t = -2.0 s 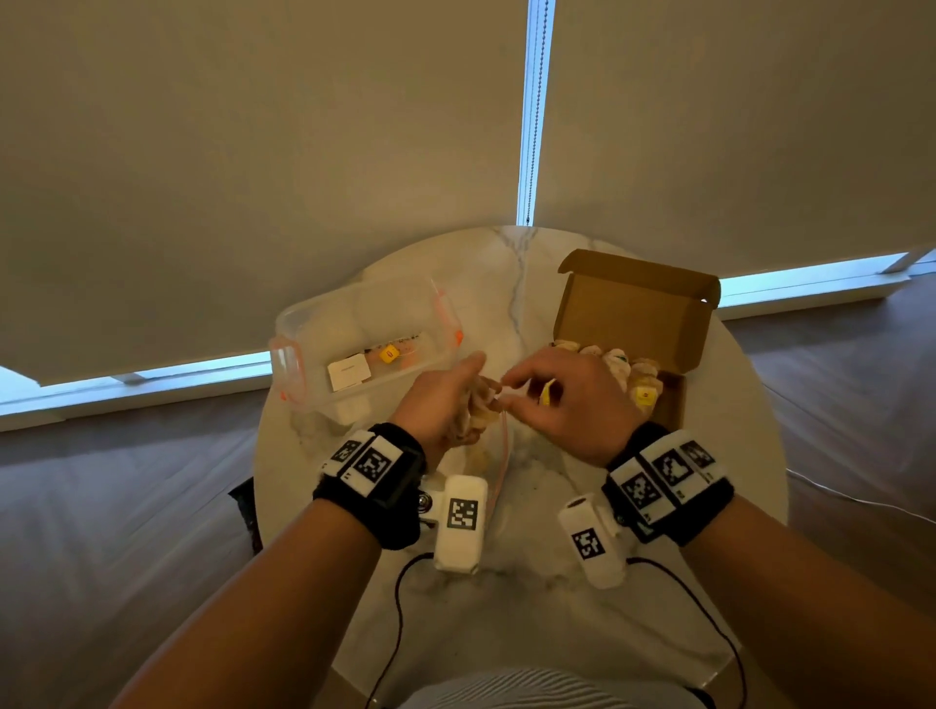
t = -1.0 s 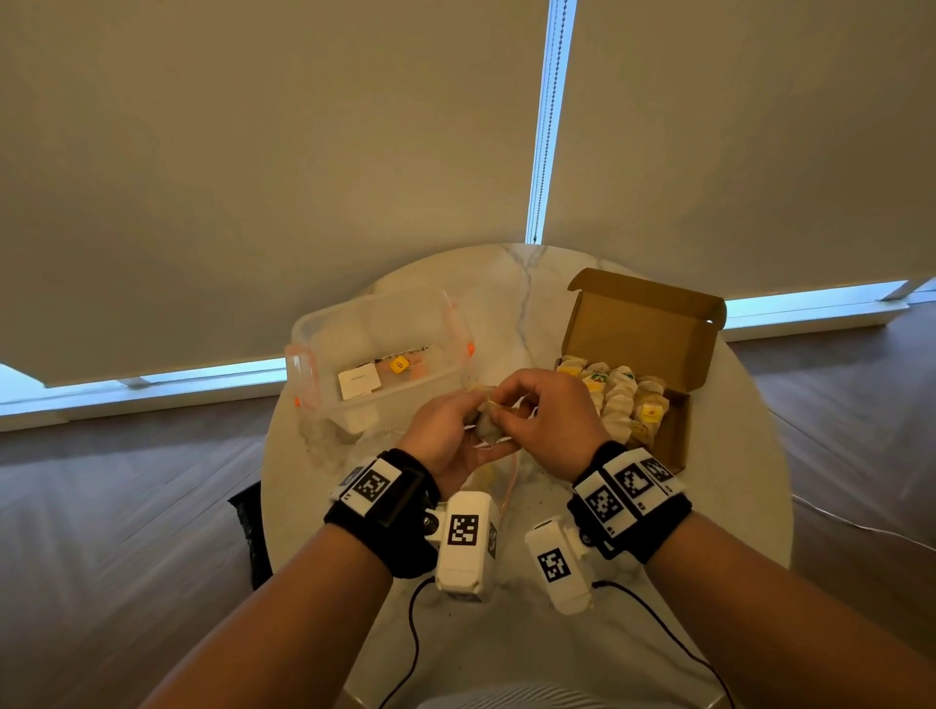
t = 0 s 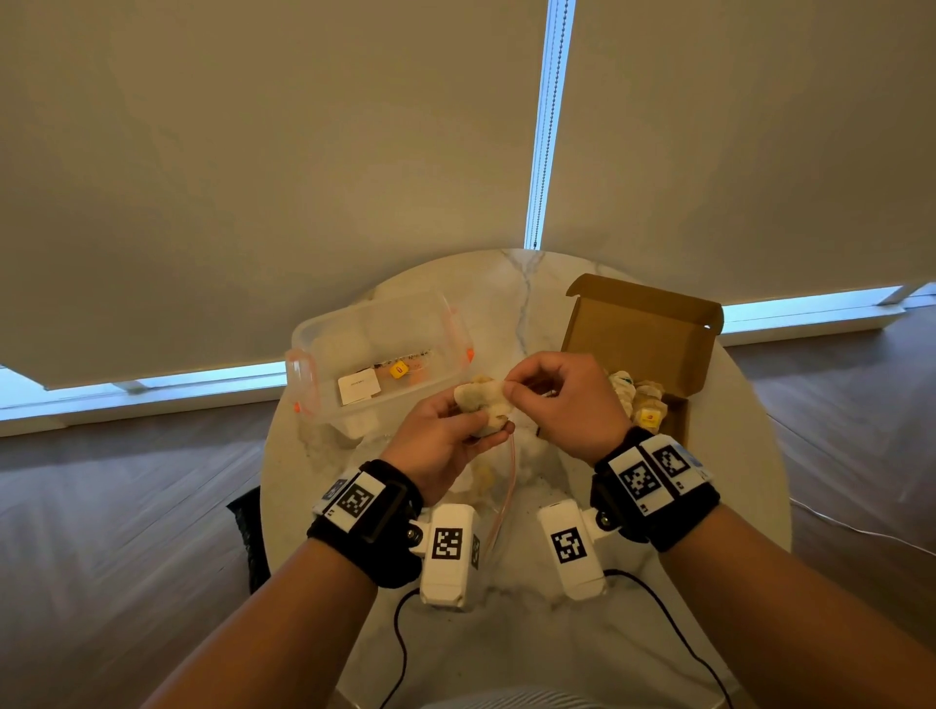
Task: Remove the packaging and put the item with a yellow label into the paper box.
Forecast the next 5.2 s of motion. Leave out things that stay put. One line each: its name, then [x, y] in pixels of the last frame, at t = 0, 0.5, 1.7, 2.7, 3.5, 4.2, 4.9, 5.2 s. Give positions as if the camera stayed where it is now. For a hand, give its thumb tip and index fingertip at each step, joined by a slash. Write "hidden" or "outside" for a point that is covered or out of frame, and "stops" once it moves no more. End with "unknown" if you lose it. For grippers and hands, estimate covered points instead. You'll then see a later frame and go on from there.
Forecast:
beige tea bag: [481, 395] [489, 380] [527, 396] [651, 437] [638, 445] hidden hidden hidden
tea bag with yellow label: hidden hidden hidden hidden hidden hidden [506, 404] [515, 381]
left hand: [487, 416]/[499, 391] [486, 402]/[493, 371] [484, 414]/[501, 403] [510, 424]/[529, 413] [505, 414]/[524, 406] [488, 415]/[516, 404] [502, 445]/[511, 400] [500, 446]/[499, 404]
right hand: [507, 385]/[505, 386] [513, 369]/[512, 369] [541, 371]/[526, 364] [664, 445]/[654, 439] [638, 438]/[639, 430] [501, 405]/[494, 386] [514, 382]/[508, 385] [530, 364]/[524, 367]

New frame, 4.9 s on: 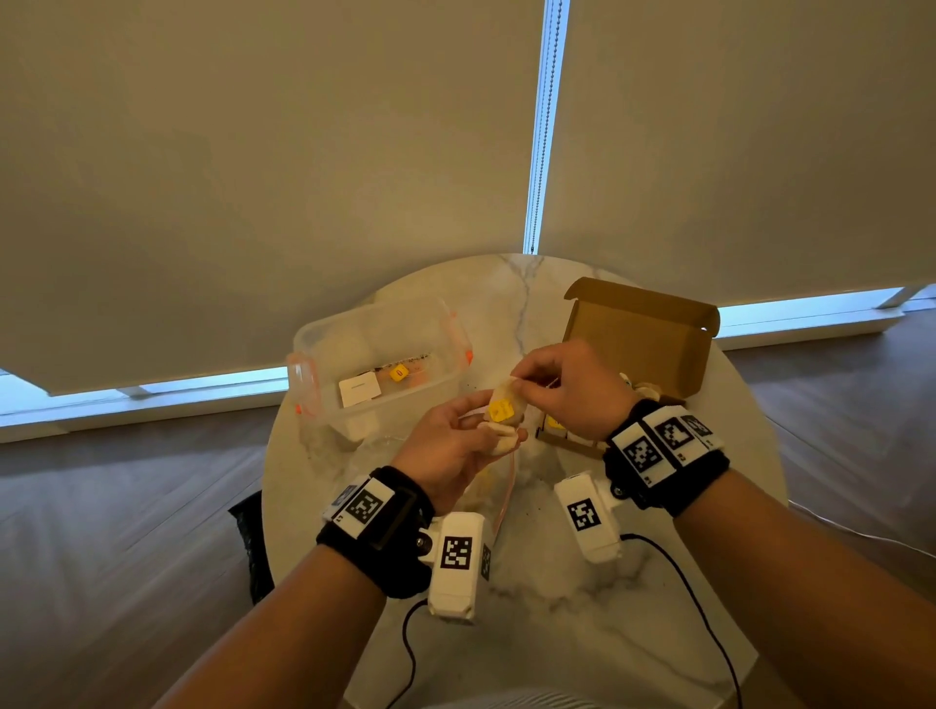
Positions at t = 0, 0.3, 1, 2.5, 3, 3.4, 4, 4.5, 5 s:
tea bag with yellow label: [505, 405] [513, 381] [563, 338] hidden hidden hidden hidden hidden hidden
tea bag with yellow label: [500, 436] [495, 432] [495, 426] [475, 372] [476, 368] [479, 359] [473, 364] [480, 367] [499, 370]
left hand: [500, 445]/[509, 401] [498, 446]/[498, 405] [498, 442]/[508, 405] [465, 353]/[466, 340] [462, 349]/[463, 342] [454, 341]/[458, 336] [463, 344]/[459, 337] [465, 352]/[466, 348] [479, 347]/[484, 345]
right hand: [512, 383]/[506, 386] [528, 365]/[522, 368] [578, 323]/[572, 321] [512, 406]/[506, 402] [516, 426]/[517, 428] [526, 442]/[519, 442] [503, 459]/[489, 456] [516, 438]/[503, 441] [511, 443]/[498, 447]

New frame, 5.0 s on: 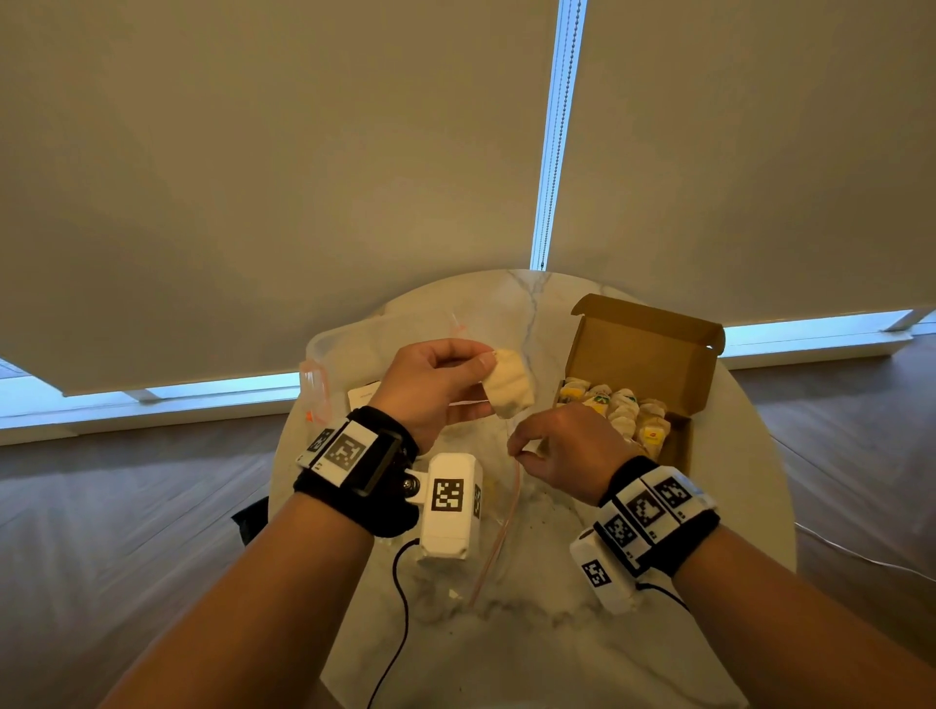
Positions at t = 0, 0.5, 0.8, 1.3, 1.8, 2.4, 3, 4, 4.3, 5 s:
tea bag with yellow label: [507, 382] [489, 387] [492, 399] [509, 384] [508, 386] [510, 381] [507, 375] [511, 390] [499, 380] [518, 402]
left hand: [490, 359]/[494, 357] [481, 370]/[483, 368] [492, 375]/[493, 372] [503, 376]/[494, 354] [501, 372]/[499, 342] [505, 366]/[506, 351] [498, 358]/[496, 362] [514, 384]/[507, 370] [499, 367]/[493, 361] [523, 399]/[523, 381]
right hand: [518, 454]/[505, 458] [511, 462]/[504, 464] [506, 406]/[500, 399] [523, 357]/[516, 350] [517, 362]/[512, 357] [524, 349]/[517, 351] [561, 356]/[525, 349] [515, 366]/[522, 360] [517, 358]/[522, 380] [524, 386]/[520, 388]

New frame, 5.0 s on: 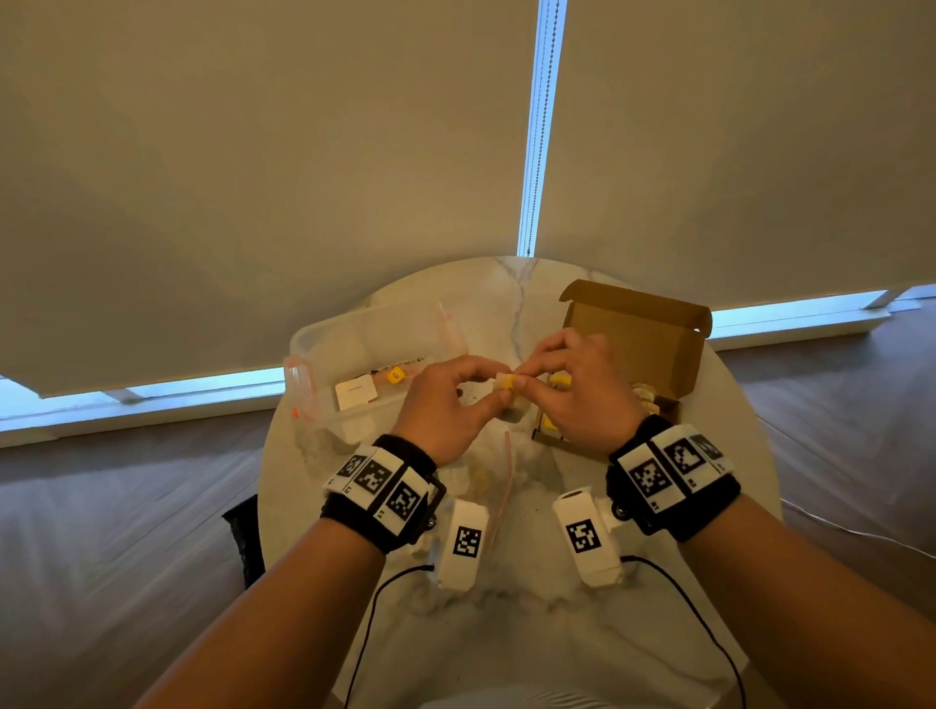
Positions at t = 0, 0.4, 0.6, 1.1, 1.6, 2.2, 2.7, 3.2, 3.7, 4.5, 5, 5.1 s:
tea bag with yellow label: [507, 392] [579, 376] [642, 388] [646, 435] [644, 436] hidden hidden hidden hidden hidden hidden hidden
clear zip bag of tea bags: [475, 481] [475, 481] [475, 481] [475, 481] [475, 481] [426, 515] [454, 514] [460, 543] [481, 509] [477, 511] [478, 515] [477, 520]
bunch of tea bags: hidden hidden hidden hidden hidden hidden hidden hidden hidden [481, 498] [503, 481] [510, 481]
left hand: [512, 389]/[512, 370] [510, 399]/[513, 387] [498, 407]/[508, 402] [491, 413]/[501, 408] [473, 410]/[483, 404] [384, 468]/[383, 455] [386, 474]/[390, 460] [477, 520]/[494, 498] [455, 493]/[469, 478] [448, 494]/[460, 477] [450, 500]/[454, 479] [453, 504]/[459, 484]
right hand: [513, 376]/[509, 378] [586, 367]/[576, 363] [649, 380]/[642, 374] [663, 444]/[657, 444] [657, 453]/[653, 447] [501, 442]/[504, 460] [525, 462]/[526, 470] [514, 459]/[514, 467] [501, 500]/[489, 474] [489, 503]/[484, 492] [510, 488]/[503, 486] [520, 489]/[511, 486]

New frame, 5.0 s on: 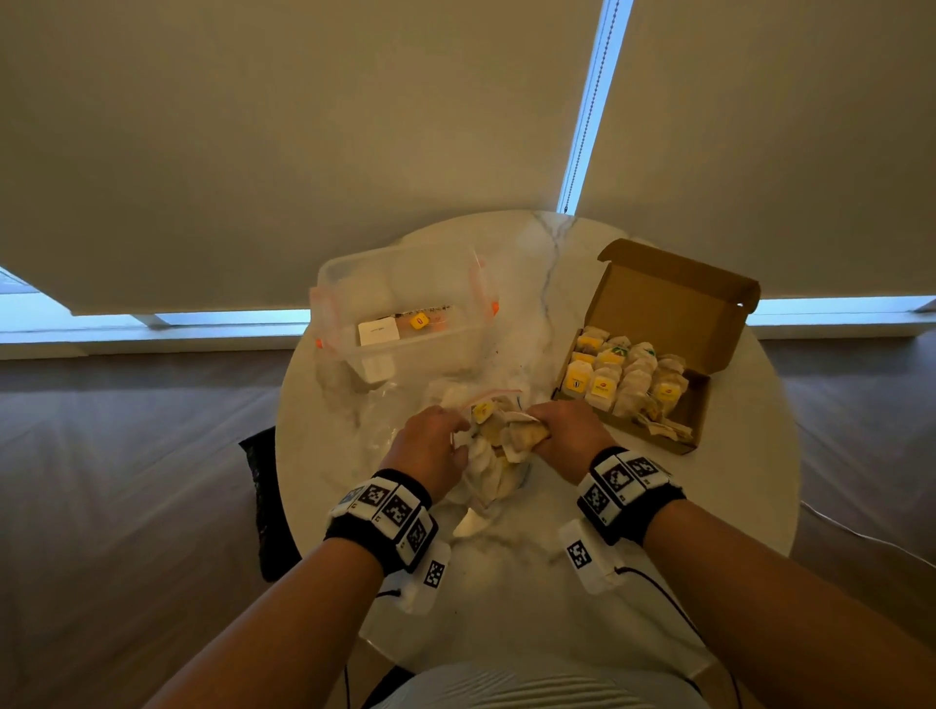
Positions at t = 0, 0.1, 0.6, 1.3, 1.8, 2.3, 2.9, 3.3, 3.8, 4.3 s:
clear zip bag of tea bags: [490, 465] [489, 471] [496, 495] [499, 457] stops
bunch of tea bags: [521, 433] [529, 432] [544, 385] [531, 395] [511, 386] [505, 390] [510, 406] [505, 392] [521, 373] [506, 355]
tea bag with yellow and green label: hidden hidden hidden hidden hidden hidden [517, 378] [576, 343] [612, 325] [562, 363]
left hand: [466, 444]/[472, 425] [469, 448]/[477, 431] [534, 474]/[523, 388] [556, 448]/[545, 341] [520, 370]/[528, 362] [511, 376]/[523, 378] [520, 389]/[532, 381] [521, 381]/[534, 376] [529, 367]/[548, 362] [539, 342]/[548, 335]
right hand: [527, 439]/[520, 437] [538, 441]/[529, 438] [558, 407]/[544, 406] [530, 424]/[548, 424] [538, 377]/[539, 364] [590, 315]/[609, 296] [538, 368]/[524, 356] [592, 326]/[581, 310] [627, 312]/[609, 304] [570, 341]/[554, 334]

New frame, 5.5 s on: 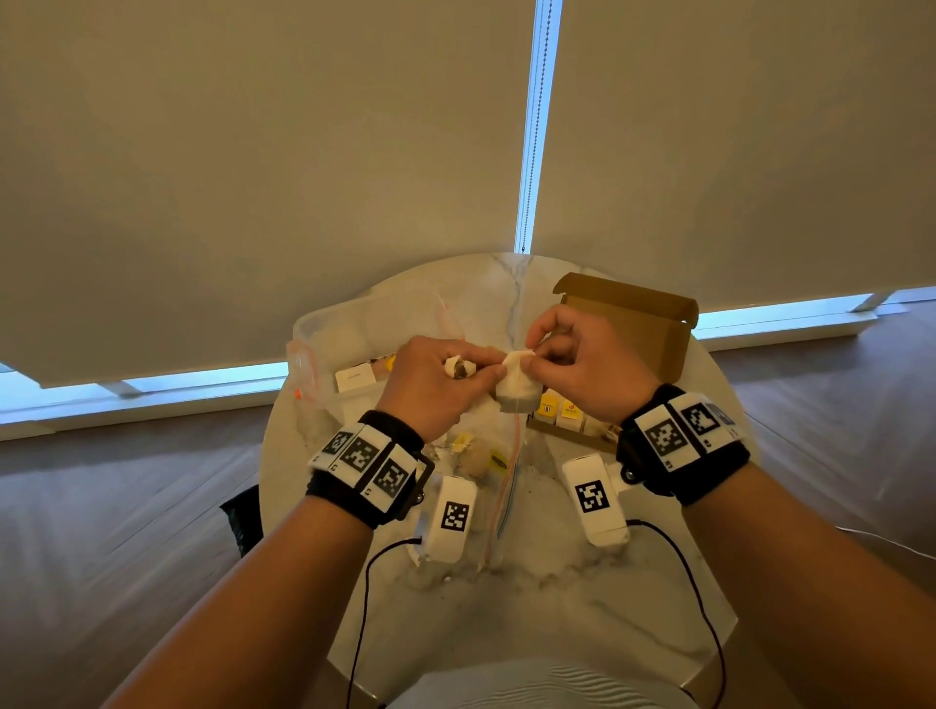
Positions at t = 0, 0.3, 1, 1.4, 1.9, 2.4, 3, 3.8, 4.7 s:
bunch of tea bags: [459, 367] [462, 351] [460, 341] [458, 340] [460, 342] [458, 371] [451, 360] [449, 356] [480, 387]
tea bag with yellow and green label: [518, 382] [525, 363] [523, 350] [521, 349] [523, 357] [516, 386] [509, 375] [505, 379] [643, 396]
left hand: [500, 365]/[502, 356] [501, 347]/[505, 339] [501, 335]/[505, 328] [499, 332]/[503, 326] [501, 336]/[504, 332] [496, 370]/[500, 366] [490, 355]/[495, 357] [480, 349]/[483, 346] [516, 384]/[514, 385]
right hand: [521, 360]/[529, 345] [507, 432]/[497, 404] [507, 453]/[498, 440] [523, 448]/[497, 437] [514, 424]/[509, 419] [546, 330]/[540, 308] [524, 371]/[517, 352] [511, 369]/[511, 364] [655, 394]/[652, 380]

